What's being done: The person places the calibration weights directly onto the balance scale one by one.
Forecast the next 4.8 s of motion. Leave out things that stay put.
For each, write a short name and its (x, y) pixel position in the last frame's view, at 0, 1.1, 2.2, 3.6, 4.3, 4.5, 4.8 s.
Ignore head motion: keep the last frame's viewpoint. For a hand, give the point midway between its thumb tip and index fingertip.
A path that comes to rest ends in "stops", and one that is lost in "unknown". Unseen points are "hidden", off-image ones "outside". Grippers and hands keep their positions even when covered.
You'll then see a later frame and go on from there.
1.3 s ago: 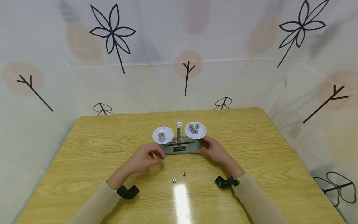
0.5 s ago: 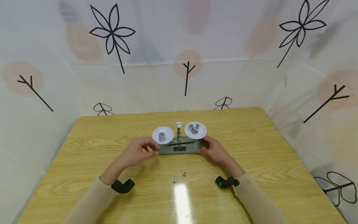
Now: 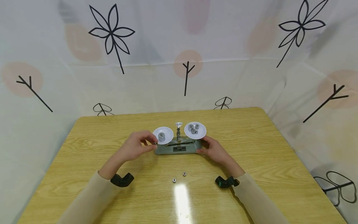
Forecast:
small silver calibration weight: (157, 144) (160, 139) stops
left hand: (162, 146) (166, 141) (166, 140) (164, 150) (174, 166) (177, 172) (180, 177)

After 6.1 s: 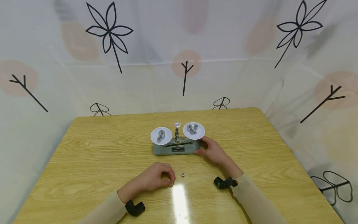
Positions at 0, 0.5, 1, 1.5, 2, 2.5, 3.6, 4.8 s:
small silver calibration weight: (173, 182) (173, 181) (172, 179) (172, 176) (170, 168) (166, 160) (161, 144) (160, 139)
left hand: (178, 185) (179, 183) (179, 181) (177, 177) (175, 170) (172, 161) (168, 146) (168, 141)

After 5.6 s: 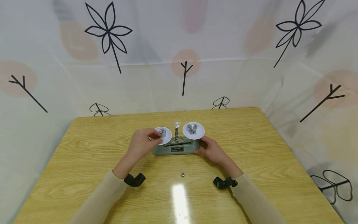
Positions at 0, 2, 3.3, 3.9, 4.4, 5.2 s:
left hand: (167, 139) (170, 146) (184, 166) (190, 174) (188, 175) (189, 177)

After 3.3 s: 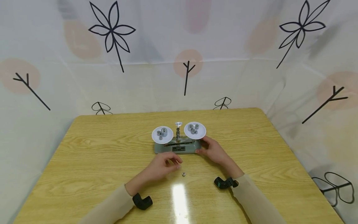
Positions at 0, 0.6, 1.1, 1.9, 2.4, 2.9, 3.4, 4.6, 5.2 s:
small silver calibration weight: (183, 174) (183, 174) (184, 174) (184, 174) (184, 177) (183, 175) (183, 174) (180, 163) (176, 155)
left hand: (186, 166) (191, 173) (190, 175) (190, 177) (189, 178) (189, 177) (189, 176) (186, 165) (182, 157)

